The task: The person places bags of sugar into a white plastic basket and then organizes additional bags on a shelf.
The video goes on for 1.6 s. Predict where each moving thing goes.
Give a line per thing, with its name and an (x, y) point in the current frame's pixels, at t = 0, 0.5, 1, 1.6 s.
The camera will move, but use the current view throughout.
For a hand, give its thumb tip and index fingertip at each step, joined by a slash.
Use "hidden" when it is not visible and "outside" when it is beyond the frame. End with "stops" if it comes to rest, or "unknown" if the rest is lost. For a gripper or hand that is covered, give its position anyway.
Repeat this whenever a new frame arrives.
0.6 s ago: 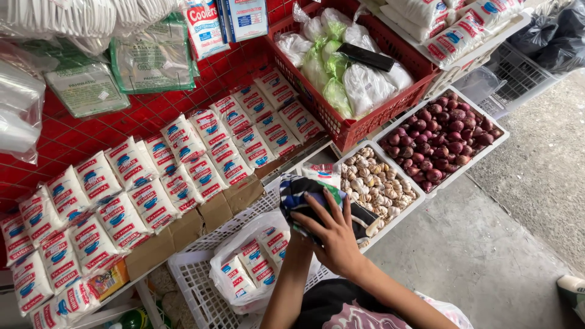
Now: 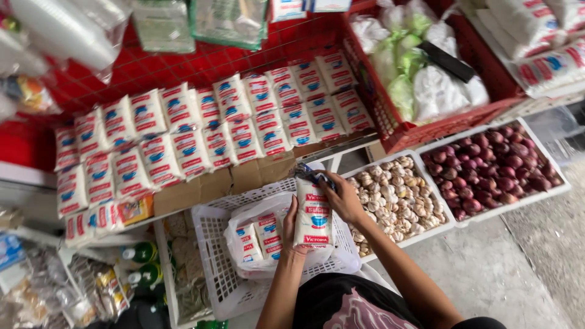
Victoria sugar bag: (314, 215) (274, 221) (264, 228) (279, 240)
dark patterned cloth: (313, 175) (277, 158) (273, 160) (284, 162)
left hand: (292, 197)/(313, 191) (258, 219)/(266, 206) (251, 232)/(255, 218) (267, 242)/(270, 233)
right hand: (321, 184)/(317, 174) (271, 164)/(256, 148) (264, 188)/(253, 172) (286, 231)/(282, 231)

